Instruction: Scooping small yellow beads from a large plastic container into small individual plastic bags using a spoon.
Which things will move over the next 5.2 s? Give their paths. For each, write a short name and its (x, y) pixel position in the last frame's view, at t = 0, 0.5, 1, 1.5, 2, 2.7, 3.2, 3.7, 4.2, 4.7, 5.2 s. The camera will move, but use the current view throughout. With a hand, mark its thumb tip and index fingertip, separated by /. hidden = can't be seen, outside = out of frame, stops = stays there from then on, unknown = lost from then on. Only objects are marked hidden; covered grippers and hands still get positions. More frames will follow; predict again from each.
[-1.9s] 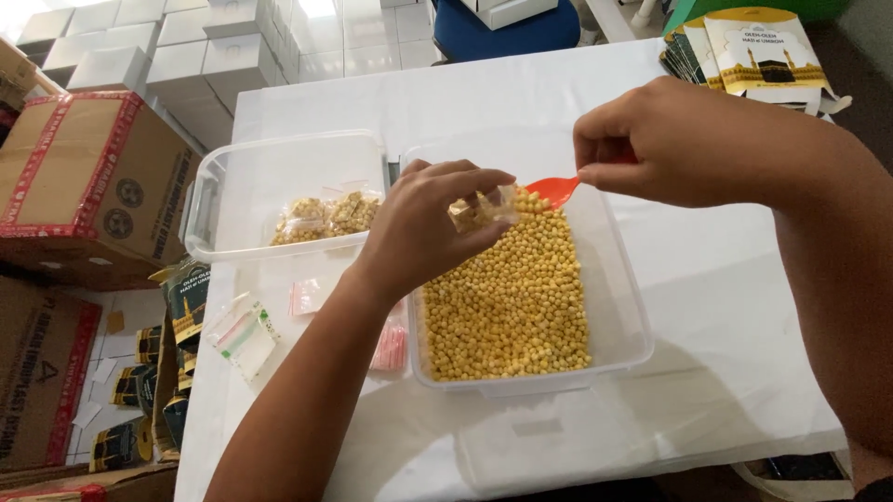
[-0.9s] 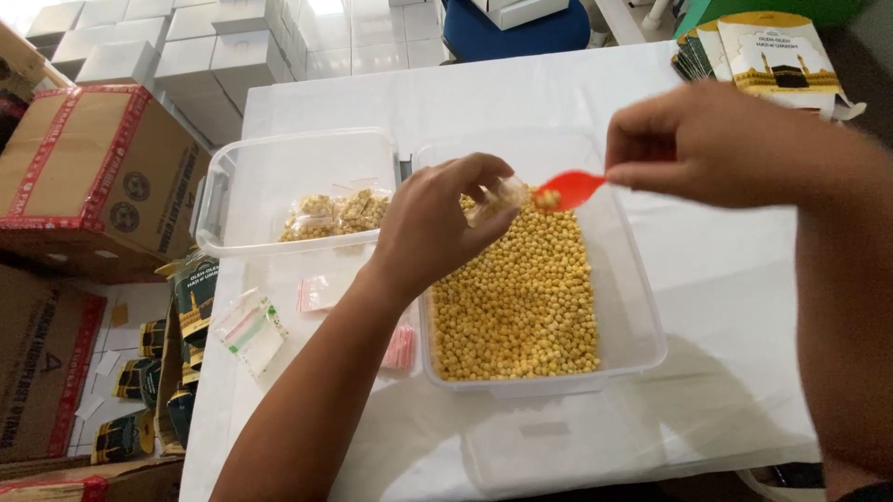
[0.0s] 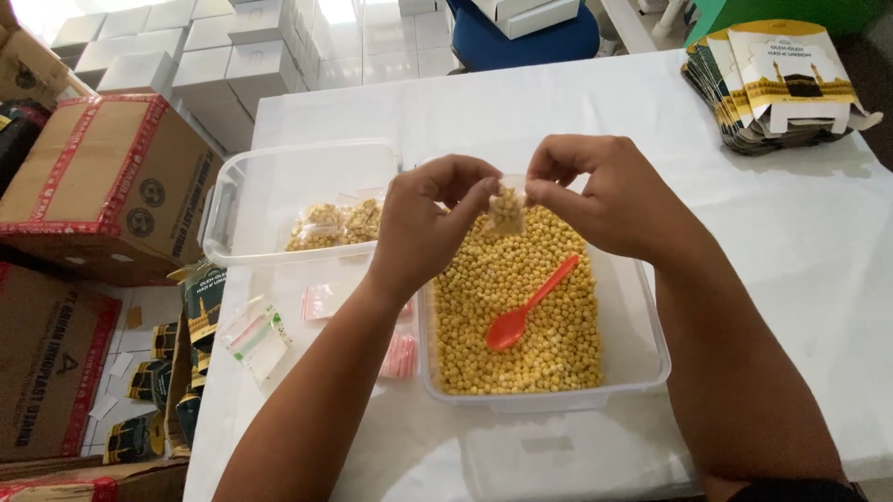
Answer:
small clear zip bag: (507, 206) (507, 205) (516, 210) (499, 197) (348, 196) hidden hidden hidden hidden hidden hidden
small clear zip bag: hidden hidden hidden hidden hidden hidden hidden (338, 319) (288, 253) (512, 217) (499, 220)
left hand: (500, 183)/(498, 172) (499, 186)/(499, 185) (502, 192)/(501, 194) (508, 201)/(491, 165) (363, 180)/(321, 109) (340, 321)/(356, 305) (341, 360)/(353, 344) (325, 324)/(321, 328) (298, 268)/(282, 276) (493, 231)/(505, 192) (510, 191)/(504, 151)
right hand: (525, 189)/(529, 196) (522, 187)/(522, 190) (515, 195)/(521, 197) (523, 185)/(528, 187) (511, 195)/(525, 196) (507, 210)/(520, 213) (507, 214)/(520, 214) (506, 218)/(517, 217) (510, 210)/(522, 206) (523, 225)/(514, 182) (526, 197)/(526, 196)

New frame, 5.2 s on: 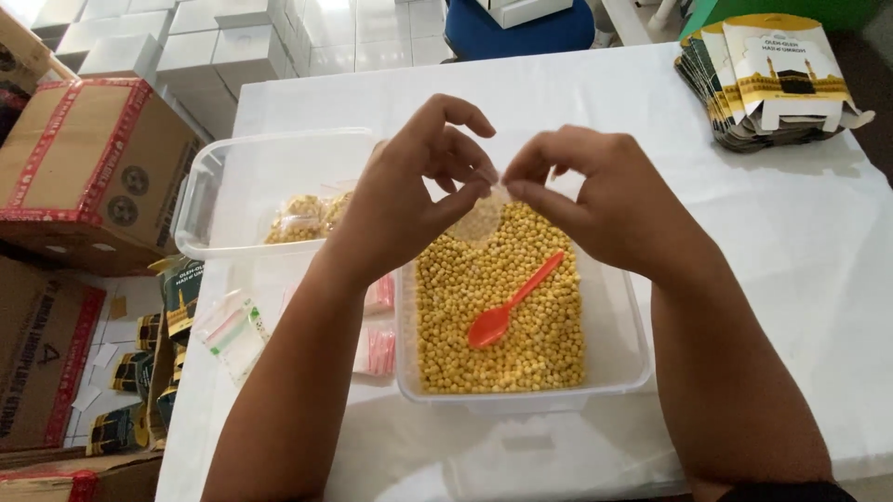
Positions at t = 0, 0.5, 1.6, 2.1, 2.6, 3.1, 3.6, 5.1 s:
orange plastic spoon: (513, 301) (513, 301) (513, 301) (513, 301) (513, 301) (508, 310) hidden (575, 223)
small clear zip bag: (479, 215) (497, 197) (500, 183) (510, 190) (507, 190) (486, 173) (475, 165) (482, 189)
left hand: (489, 185)/(482, 143) (513, 205)/(473, 215) (507, 202)/(497, 179) (526, 204)/(516, 163) (527, 210)/(513, 167) (516, 199)/(486, 152) (506, 190)/(477, 139) (519, 216)/(495, 171)
right hand: (507, 192)/(507, 190) (488, 203)/(512, 209) (519, 181)/(524, 191) (507, 181)/(533, 196) (510, 189)/(533, 199) (535, 293)/(533, 293) (508, 218)/(497, 218) (590, 220)/(612, 236)

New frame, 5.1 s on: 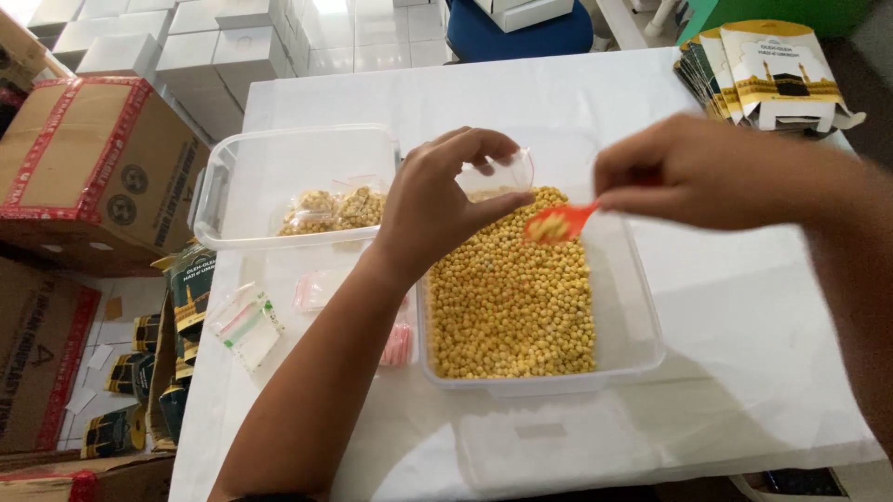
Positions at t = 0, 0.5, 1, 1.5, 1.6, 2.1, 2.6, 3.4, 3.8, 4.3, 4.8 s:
orange plastic spoon: (586, 211) (602, 154) (616, 130) (499, 319) (505, 305) (586, 213) (611, 158) (619, 139) (510, 332) (549, 267) (624, 162)
small clear zip bag: (498, 177) (507, 191) (503, 179) (494, 144) (492, 146) (494, 162) (508, 191) (504, 165) (498, 145) (494, 152) (498, 179)
left hand: (534, 203)/(510, 159) (543, 215)/(520, 168) (538, 203)/(515, 162) (521, 163)/(491, 126) (521, 164)/(492, 127) (532, 186)/(500, 145) (544, 220)/(517, 167) (530, 187)/(503, 149) (525, 163)/(496, 128) (523, 171)/(493, 138) (539, 209)/(509, 158)
right hand: (601, 208)/(621, 223) (630, 142)/(655, 165) (638, 133)/(676, 145) (510, 304)/(537, 312) (517, 295)/(544, 302) (599, 211)/(624, 221) (628, 154)/(660, 173) (646, 148)/(668, 168) (525, 317)/(539, 324) (559, 266)/(600, 271) (638, 157)/(669, 171)

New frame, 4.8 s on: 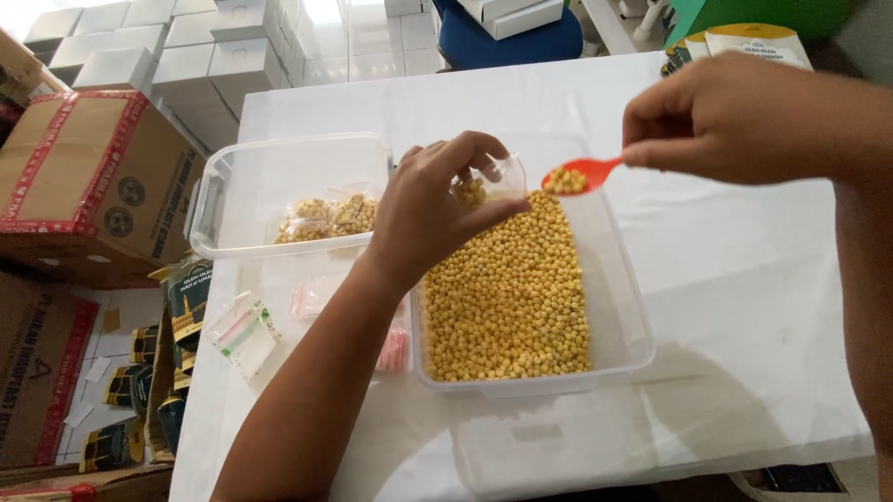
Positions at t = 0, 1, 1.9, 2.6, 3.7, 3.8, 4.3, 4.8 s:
orange plastic spoon: (611, 165) (541, 236) (514, 282) stops
left hand: (530, 213)/(499, 163) (524, 200)/(482, 160) (489, 153)/(482, 162) (485, 154)/(476, 165) (309, 195)/(311, 179) (312, 252)/(316, 251) (296, 317)/(309, 298) (303, 308)/(301, 309)
right hand: (625, 160)/(655, 172) (569, 218)/(585, 243) (507, 152)/(515, 157) (518, 152)/(523, 162) (502, 181)/(514, 181) (502, 182)/(513, 182) (501, 185)/(512, 183) (500, 189)/(510, 187)

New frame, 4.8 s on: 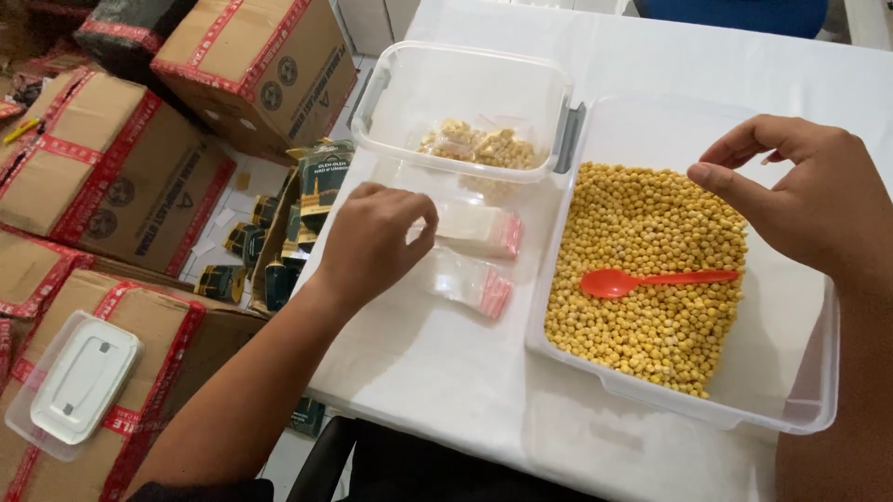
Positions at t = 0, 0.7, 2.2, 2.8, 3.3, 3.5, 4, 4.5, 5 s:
orange plastic spoon: (654, 280) (654, 280) (654, 280) (654, 280) (654, 280) (653, 280) (627, 299) (625, 224) (632, 236)
small clear zip bag: (423, 227) (729, 184) (705, 170) (725, 163) (724, 145) (716, 143) (713, 136) (709, 119) (712, 121)
left hand: (433, 227)/(433, 227) (726, 166)/(785, 107) (728, 174)/(688, 186) (744, 193)/(775, 126) (758, 176)/(753, 118) (744, 173)/(738, 126) (743, 172)/(739, 112) (740, 154)/(736, 87) (740, 153)/(735, 89)
right hand: (694, 171)/(707, 172) (746, 178)/(739, 182) (723, 164)/(724, 178) (740, 160)/(759, 166) (812, 147)/(774, 160) (679, 291)/(681, 271) (667, 296)/(686, 314) (654, 220)/(664, 236) (664, 231)/(672, 245)

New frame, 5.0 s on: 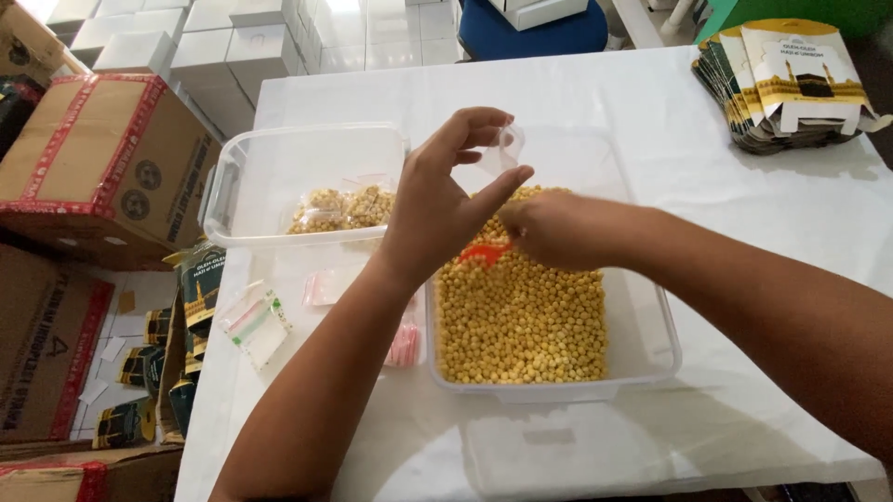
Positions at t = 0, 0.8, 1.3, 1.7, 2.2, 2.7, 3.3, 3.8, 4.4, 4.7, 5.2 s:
orange plastic spoon: (500, 250) (632, 181) (616, 160) (634, 131) (506, 304) (500, 292) (581, 239) (626, 168) (600, 164) (632, 130) (523, 305)
small clear zip bag: (501, 151) (505, 188) (513, 200) (505, 186) (506, 154) (507, 156) (496, 176) (510, 195) (514, 201) (510, 184) (503, 147)
left hand: (529, 171)/(507, 122) (537, 202)/(526, 162) (549, 221)/(540, 174) (538, 198)/(524, 162) (530, 173)/(506, 142) (534, 176)/(509, 135) (535, 189)/(516, 152) (540, 205)/(529, 176) (549, 217)/(532, 181) (540, 193)/(524, 161) (530, 159)/(509, 132)
right hand: (518, 240)/(529, 249) (657, 174)/(678, 187) (645, 148)/(663, 171) (660, 123)/(692, 137) (518, 289)/(537, 295) (510, 278)/(534, 290) (592, 237)/(621, 242) (643, 164)/(667, 174) (620, 152)/(650, 164) (656, 129)/(691, 139) (535, 292)/(549, 303)

